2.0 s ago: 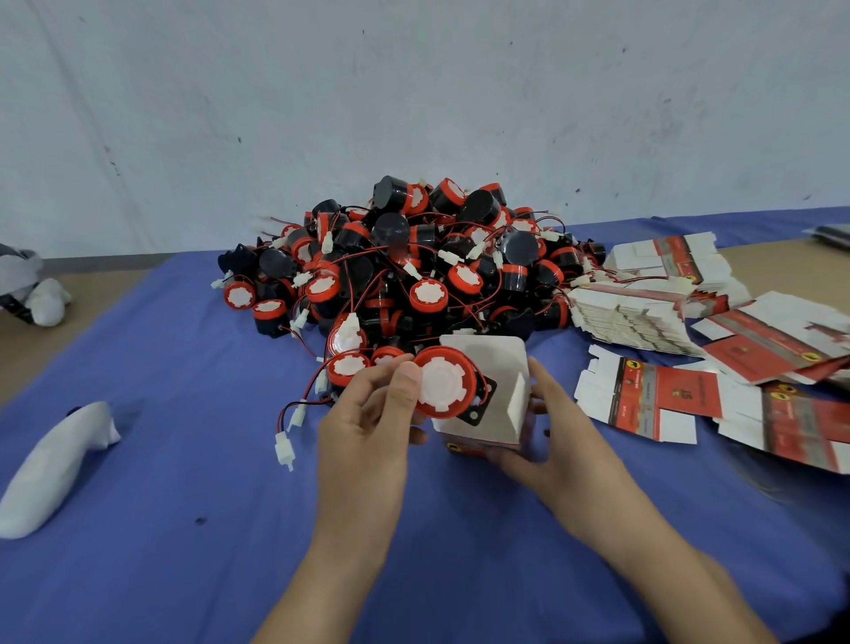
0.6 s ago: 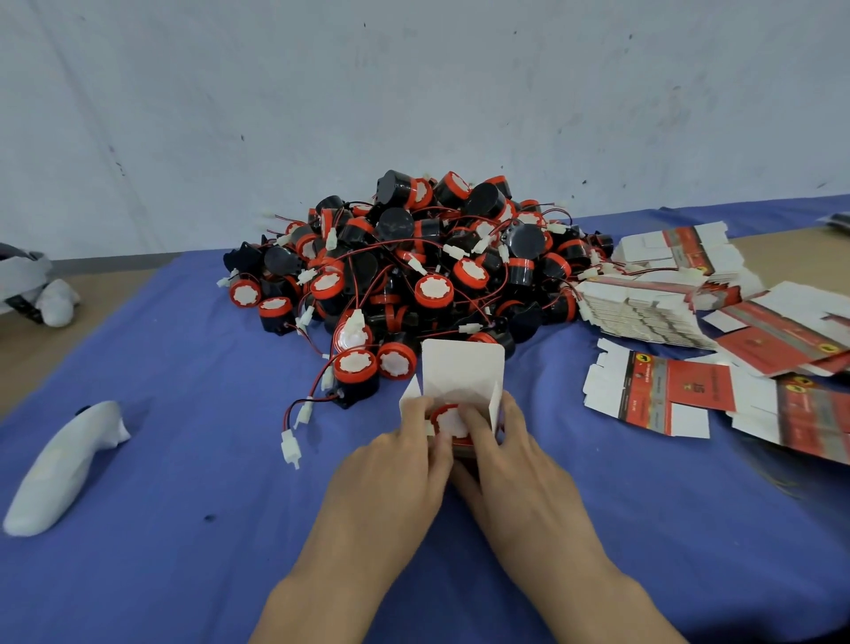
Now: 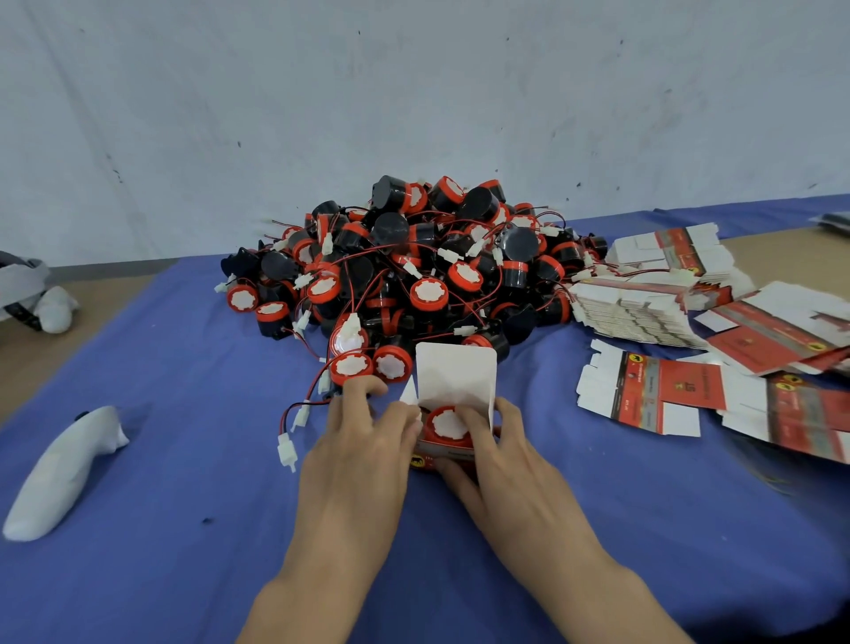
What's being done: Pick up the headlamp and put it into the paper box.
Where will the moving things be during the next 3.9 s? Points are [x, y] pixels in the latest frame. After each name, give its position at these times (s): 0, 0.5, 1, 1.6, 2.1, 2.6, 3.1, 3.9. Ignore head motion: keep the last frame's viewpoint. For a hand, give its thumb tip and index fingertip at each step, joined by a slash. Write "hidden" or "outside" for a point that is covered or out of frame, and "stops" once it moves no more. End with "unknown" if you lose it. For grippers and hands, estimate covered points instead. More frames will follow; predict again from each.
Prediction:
left hand: [410, 441]/[407, 434] [416, 420]/[420, 421] [415, 428]/[411, 434] [407, 430]/[414, 424] [399, 433]/[406, 437] [403, 443]/[399, 448] [410, 442]/[413, 441] [392, 431]/[414, 425]
right hand: [437, 450]/[452, 395] [435, 452]/[450, 394] [435, 453]/[448, 397] [436, 452]/[444, 398] [434, 452]/[440, 396] [436, 453]/[442, 400] [436, 454]/[439, 399] [480, 411]/[472, 417]

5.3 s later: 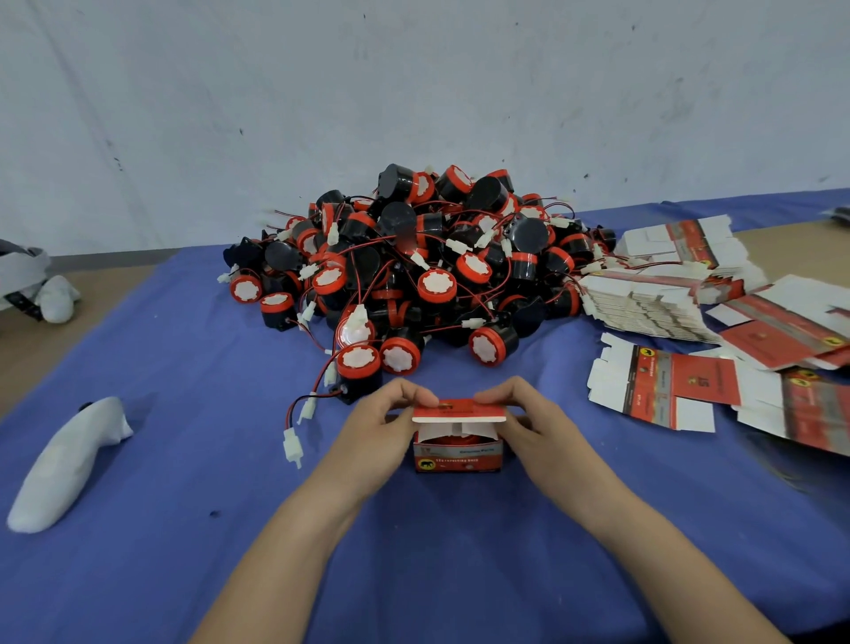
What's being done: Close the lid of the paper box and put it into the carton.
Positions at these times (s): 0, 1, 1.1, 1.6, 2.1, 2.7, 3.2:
red and white paper box: [458, 436] [460, 437] [460, 437] [462, 444] [461, 440] [458, 438] [434, 394]
left hand: [419, 408]/[442, 413] [462, 456]/[470, 423] [460, 458]/[473, 418] [442, 433]/[461, 409] [442, 451]/[460, 428] [442, 458]/[457, 422] [416, 355]/[432, 366]
right hand: [492, 407]/[477, 408] [470, 458]/[459, 427] [474, 455]/[459, 418] [486, 429]/[456, 410] [480, 459]/[453, 413] [484, 454]/[454, 422] [442, 369]/[432, 378]

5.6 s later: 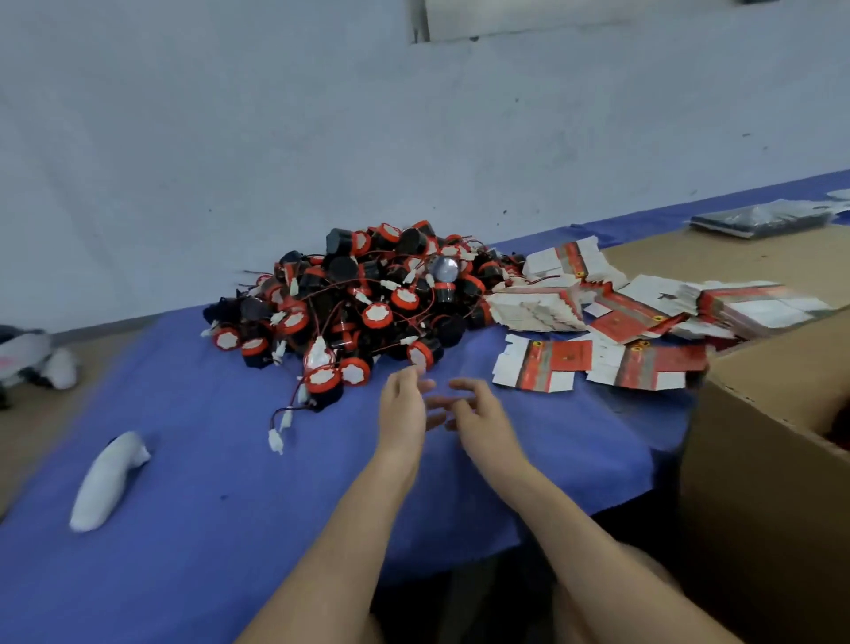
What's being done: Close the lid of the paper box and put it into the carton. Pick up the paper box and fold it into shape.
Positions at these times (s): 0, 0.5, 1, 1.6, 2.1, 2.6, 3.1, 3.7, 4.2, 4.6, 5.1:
red and white paper box: [539, 364] [539, 364] [542, 362] [495, 326] [413, 356] [409, 357] [384, 369] [362, 362] [379, 376] [367, 378] [372, 381]
left hand: [416, 370]/[430, 373] [382, 386]/[392, 389] [392, 383]/[401, 391] [383, 391]/[397, 391] [392, 370]/[386, 356] [391, 375]/[390, 349] [419, 391]/[380, 335] [371, 360]/[369, 338] [337, 355]/[380, 349] [329, 354]/[375, 342] [338, 356]/[381, 348]
right hand: [457, 392]/[444, 379] [429, 372]/[421, 364] [498, 381]/[516, 355] [509, 320]/[495, 331] [460, 317]/[429, 327] [415, 339]/[454, 310] [391, 377]/[383, 338] [415, 334]/[395, 326] [379, 355]/[365, 359] [357, 386]/[373, 329] [365, 386]/[379, 368]

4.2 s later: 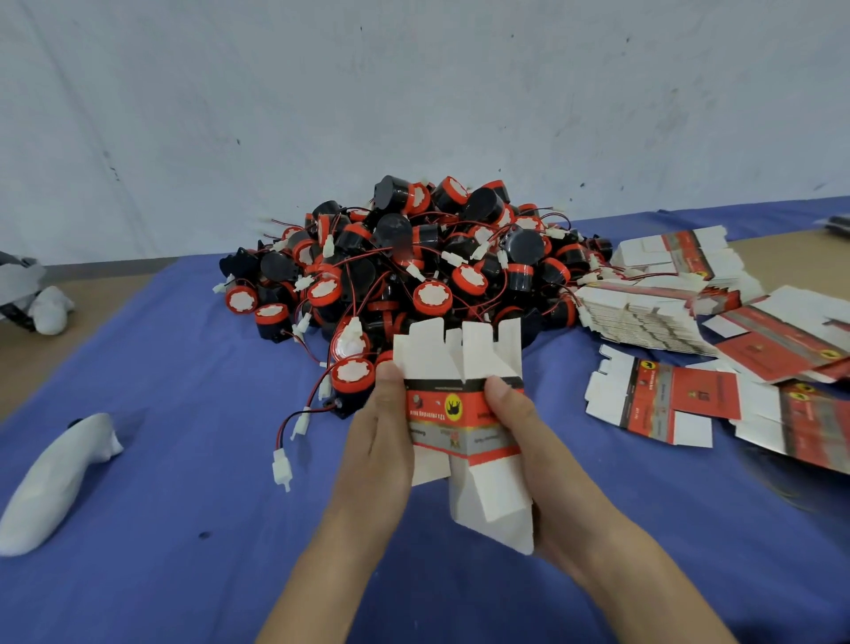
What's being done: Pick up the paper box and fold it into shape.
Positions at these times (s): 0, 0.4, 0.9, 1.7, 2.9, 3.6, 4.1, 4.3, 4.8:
red and white paper box: [461, 417] [438, 414] [444, 417] [461, 444] [473, 433] [484, 437] [483, 436] [482, 429] [478, 428]
left hand: [392, 368]/[455, 362] [378, 362]/[450, 351] [393, 370]/[451, 356] [441, 399]/[454, 363] [456, 417]/[476, 357] [436, 380]/[481, 356] [475, 411]/[472, 365] [492, 402]/[473, 363] [467, 411]/[480, 369]
right hand: [468, 384]/[437, 380] [421, 425]/[452, 331] [436, 430]/[449, 390] [456, 429]/[462, 348] [474, 417]/[465, 368] [497, 414]/[474, 377] [479, 413]/[468, 377] [464, 419]/[476, 352] [459, 426]/[471, 355]

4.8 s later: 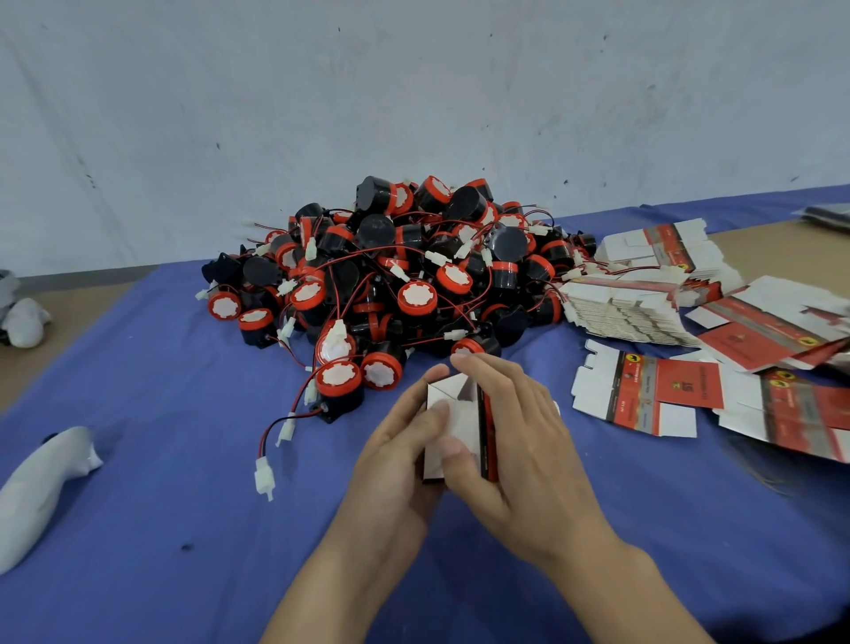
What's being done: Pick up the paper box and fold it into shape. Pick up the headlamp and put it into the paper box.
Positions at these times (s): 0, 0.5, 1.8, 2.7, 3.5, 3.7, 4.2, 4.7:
red and white paper box: [460, 428] [462, 426] [456, 408] [494, 416] stops
red and black headlamp: [339, 385] [339, 385] [339, 385] [339, 386] [376, 369] [418, 382] [478, 384] [497, 390]
left hand: [450, 410]/[463, 368] [438, 390]/[474, 381] [485, 482]/[506, 455] [330, 420]/[311, 414] [331, 382]/[334, 380] [383, 395]/[394, 384] [491, 426]/[500, 403] [496, 439]/[496, 439]
right hand: [442, 426]/[453, 354] [456, 418]/[463, 346] [490, 398]/[469, 370] [530, 367]/[549, 310] [544, 365]/[549, 310] [495, 388]/[504, 324] [506, 365]/[473, 322] [521, 336]/[471, 396]

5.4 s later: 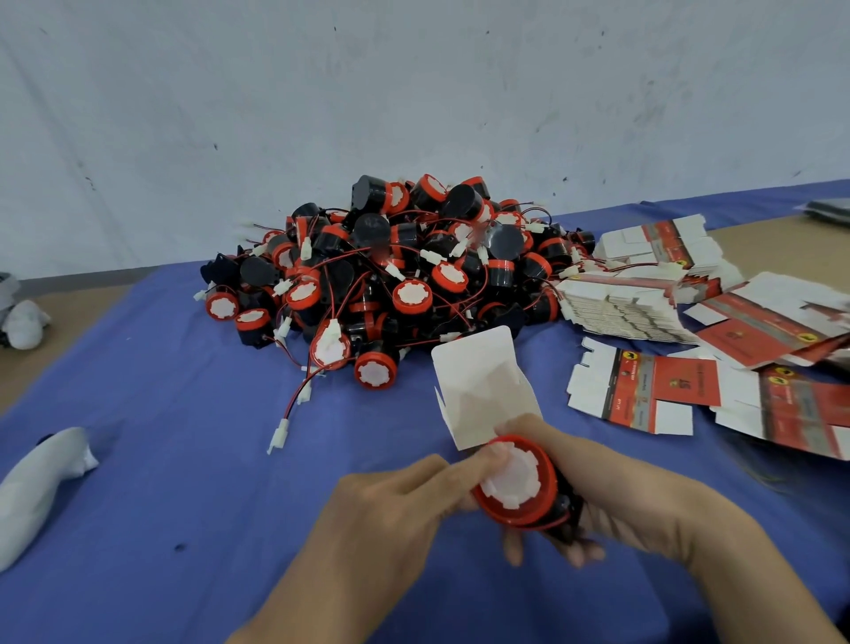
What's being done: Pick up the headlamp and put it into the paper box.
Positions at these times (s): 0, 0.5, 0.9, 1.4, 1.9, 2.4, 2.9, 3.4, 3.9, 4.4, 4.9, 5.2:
red and white paper box: [487, 413] [487, 413] [487, 413] [487, 413] [487, 413] [498, 416] [428, 447] [406, 465] [402, 459] [401, 449] stops
red and black headlamp: [514, 462] [536, 520] [528, 478] [499, 428] [483, 406] [432, 392] [415, 416] [410, 441] [403, 452] [399, 443] stops

